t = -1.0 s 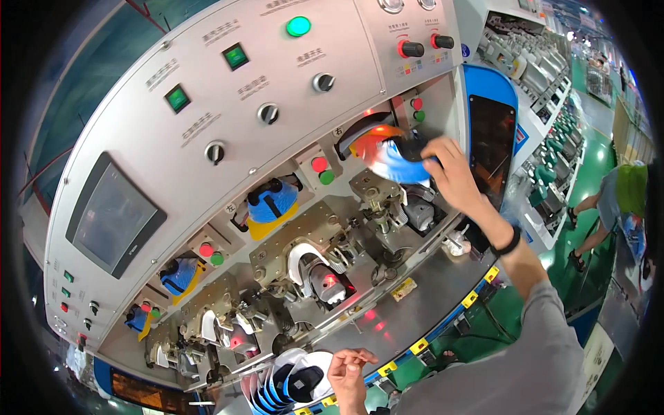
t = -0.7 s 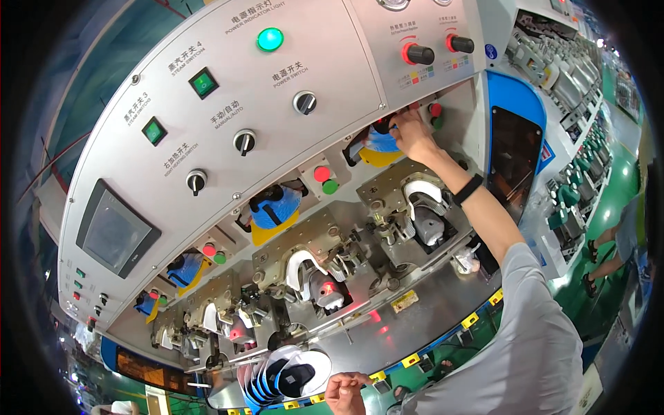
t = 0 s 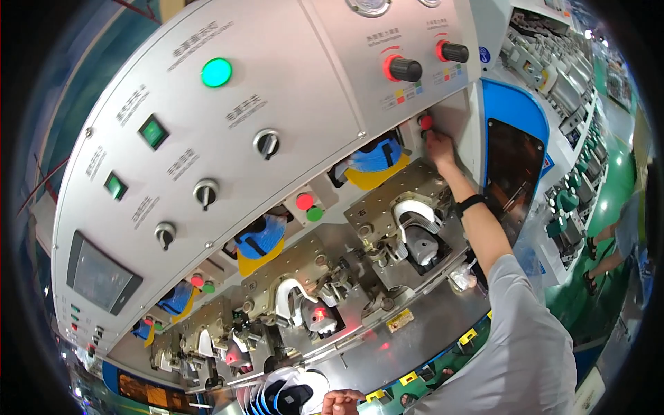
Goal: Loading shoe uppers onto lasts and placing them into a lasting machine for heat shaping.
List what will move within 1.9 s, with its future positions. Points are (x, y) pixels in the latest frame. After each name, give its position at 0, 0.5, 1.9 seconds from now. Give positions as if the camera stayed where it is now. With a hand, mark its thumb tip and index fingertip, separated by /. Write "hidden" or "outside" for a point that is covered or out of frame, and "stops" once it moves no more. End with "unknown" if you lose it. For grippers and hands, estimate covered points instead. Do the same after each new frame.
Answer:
left hand: (340, 401)/(342, 392) (350, 372)/(360, 371) outside
right hand: (431, 130)/(430, 141) (408, 211)/(409, 225) outside

